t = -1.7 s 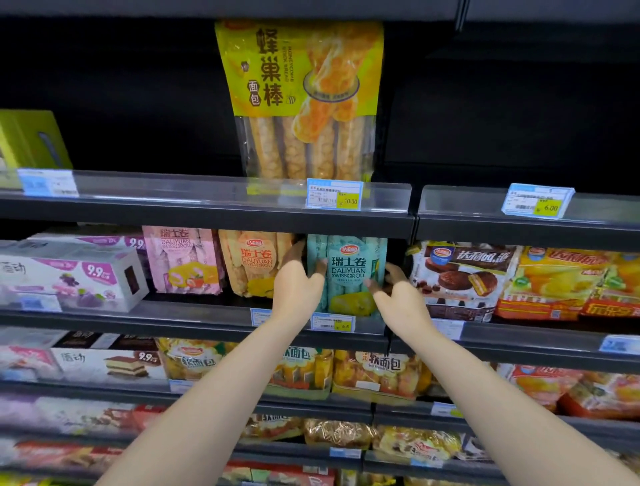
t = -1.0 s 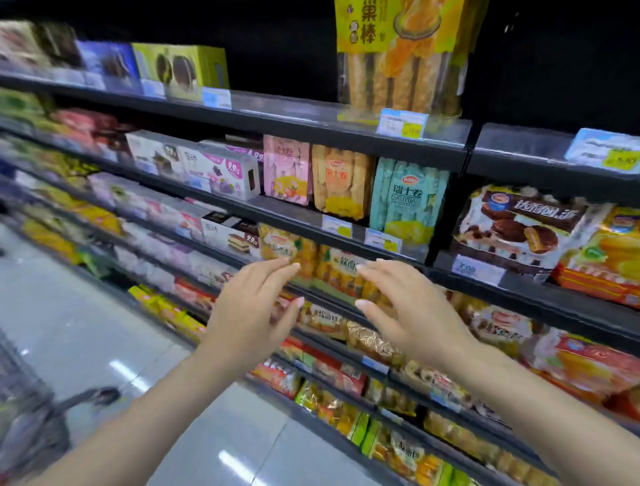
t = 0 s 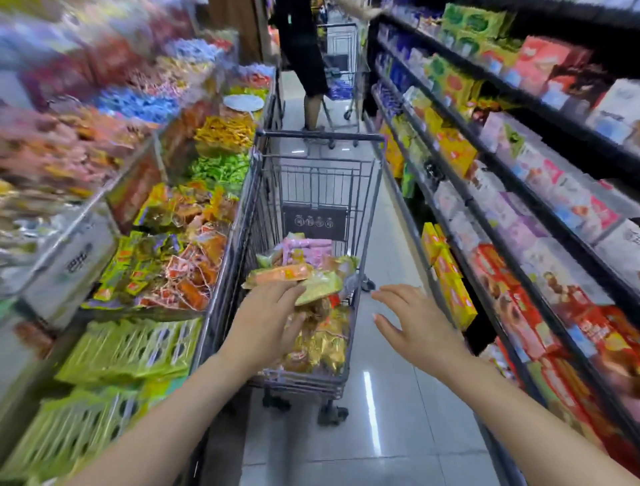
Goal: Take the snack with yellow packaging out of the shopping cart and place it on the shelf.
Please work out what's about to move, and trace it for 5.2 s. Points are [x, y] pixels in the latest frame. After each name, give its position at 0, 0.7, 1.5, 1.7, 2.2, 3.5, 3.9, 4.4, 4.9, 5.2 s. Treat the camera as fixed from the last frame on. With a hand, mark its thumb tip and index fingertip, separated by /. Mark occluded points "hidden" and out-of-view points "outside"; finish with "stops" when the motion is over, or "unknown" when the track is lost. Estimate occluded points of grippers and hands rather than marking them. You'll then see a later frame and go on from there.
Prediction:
orange-yellow Swiss roll pack: [281, 275] [281, 275] [278, 266] [276, 272] [282, 269] [413, 149] outside outside outside outside
left hand: [303, 316]/[298, 294] [274, 278]/[266, 262] [268, 272]/[264, 262] [267, 277]/[265, 268] [266, 279]/[262, 278] [399, 148]/[392, 119] [623, 165]/[601, 133] outside outside outside
right hand: [376, 312]/[373, 299] [322, 245]/[315, 237] [296, 264]/[295, 254] [294, 275]/[292, 261] [303, 264]/[300, 261] [433, 175]/[466, 133] outside unknown

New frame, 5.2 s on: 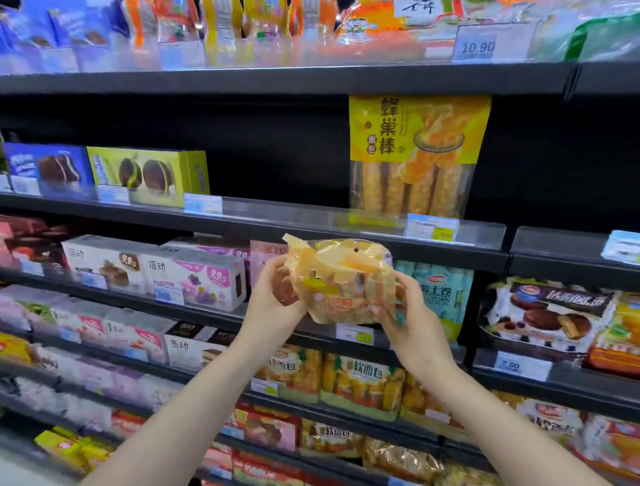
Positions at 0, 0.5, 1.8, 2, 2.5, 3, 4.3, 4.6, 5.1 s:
orange-yellow Swiss roll pack: [342, 280] [306, 274] [318, 354] [330, 353] [329, 320] [377, 335] [360, 299] [326, 289] [338, 287]
left hand: [322, 296]/[302, 260] [284, 282]/[275, 251] [283, 328]/[315, 314] [294, 313]/[316, 316] [302, 315]/[293, 288] [337, 304]/[319, 225] [341, 319]/[324, 284] [308, 305]/[308, 277] [315, 287]/[318, 285]
right hand: [374, 306]/[386, 270] [320, 312]/[333, 284] [334, 394]/[367, 315] [350, 390]/[378, 332] [371, 366]/[394, 306] [417, 365]/[428, 315] [384, 324]/[402, 291] [357, 314]/[365, 283] [351, 297]/[366, 286]

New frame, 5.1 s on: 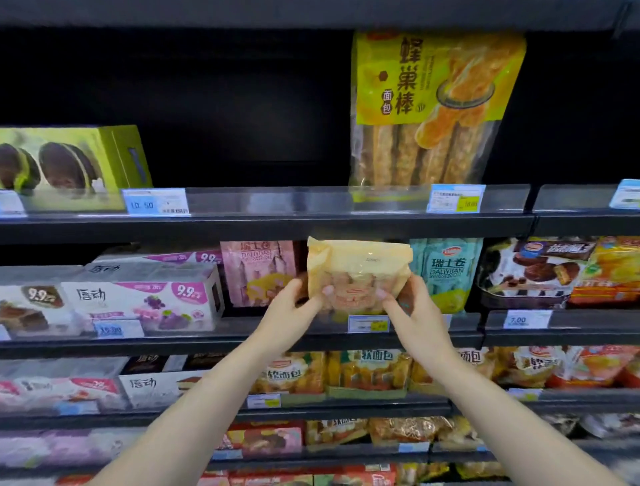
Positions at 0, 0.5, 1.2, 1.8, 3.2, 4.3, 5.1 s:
orange-yellow Swiss roll pack: [357, 281] [349, 278] [351, 274] [376, 284] [354, 275] [374, 297] [374, 297]
left hand: [333, 285]/[328, 280] [322, 268]/[322, 268] [327, 262]/[312, 268] [350, 322]/[318, 281] [338, 304]/[332, 289] outside unknown
right hand: [378, 289]/[387, 273] [374, 266]/[379, 260] [382, 271]/[385, 256] [407, 314]/[401, 267] [368, 302]/[375, 281] outside unknown

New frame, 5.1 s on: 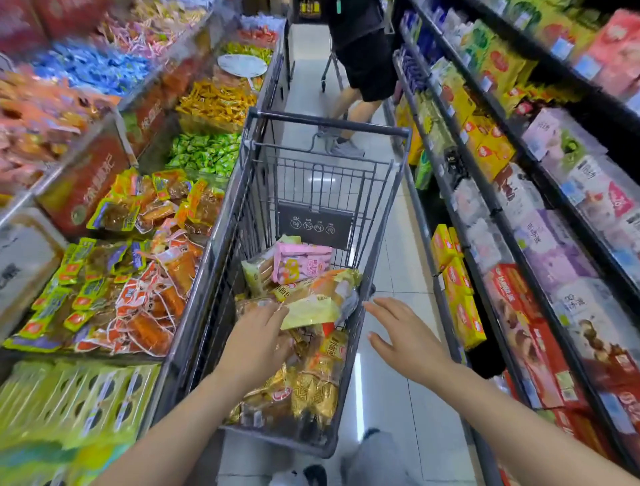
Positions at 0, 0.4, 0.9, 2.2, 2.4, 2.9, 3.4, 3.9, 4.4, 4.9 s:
pale yellow honeycomb bread stick bag: [315, 299] [315, 299] [315, 296] [319, 231] [376, 185] outside hidden hidden hidden hidden
left hand: [289, 343]/[285, 313] [288, 299]/[284, 280] [290, 293]/[279, 292] [298, 243]/[289, 235] [344, 206]/[334, 188] outside unknown
right hand: [366, 329]/[363, 300] [335, 285]/[329, 270] [318, 291]/[330, 281] [340, 256]/[345, 210] [402, 227]/[418, 167] unknown

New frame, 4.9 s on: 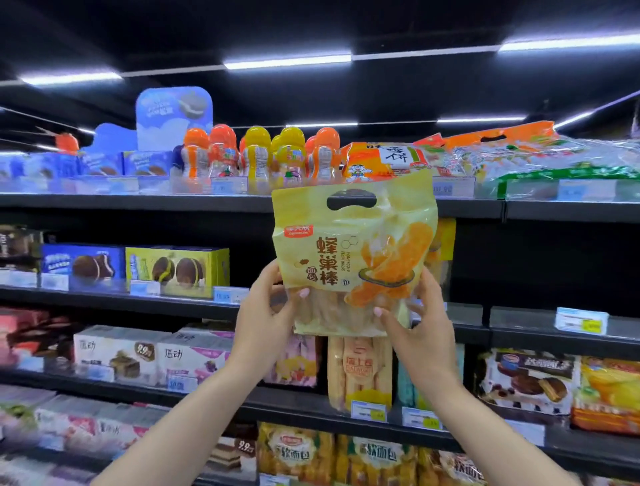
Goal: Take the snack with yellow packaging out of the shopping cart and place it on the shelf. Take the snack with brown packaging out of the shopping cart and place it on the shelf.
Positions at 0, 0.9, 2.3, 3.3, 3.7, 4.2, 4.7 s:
pale yellow honeycomb bread stick bag: [355, 256] [290, 234] [291, 249] [299, 248] [305, 253] stops
left hand: [306, 286]/[303, 264] [257, 264]/[248, 251] [282, 272]/[279, 237] [284, 265]/[279, 236] [271, 313]/[266, 291] outside unknown
right hand: [374, 307]/[408, 257] [317, 271]/[339, 236] [303, 262]/[315, 229] [309, 270]/[321, 244] [303, 314]/[304, 291] outside/[220, 464] outside

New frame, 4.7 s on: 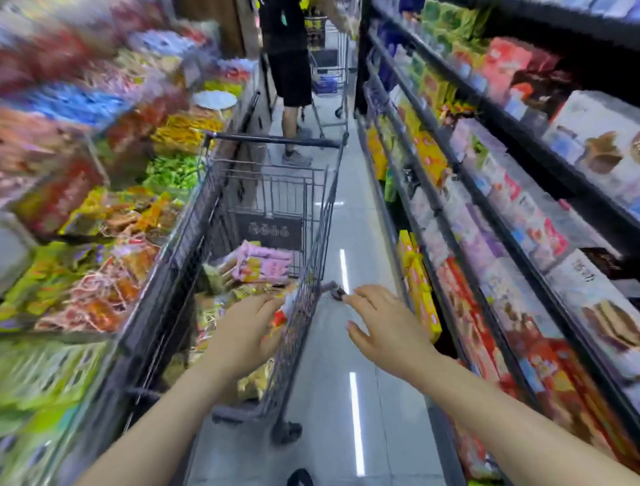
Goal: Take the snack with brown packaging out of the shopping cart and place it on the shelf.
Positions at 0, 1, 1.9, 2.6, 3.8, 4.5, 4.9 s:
brown and gold mini bread bag: [212, 326] [212, 326] [209, 328] [214, 296] [541, 374] outside hidden
left hand: [283, 332]/[280, 310] [192, 330]/[185, 315] [202, 344]/[191, 333] [204, 311]/[202, 296] [422, 316]/[446, 211] outside unknown
right hand: [349, 324]/[347, 304] [243, 285]/[240, 279] [221, 336]/[233, 334] [222, 310]/[229, 304] [601, 455]/outside unknown

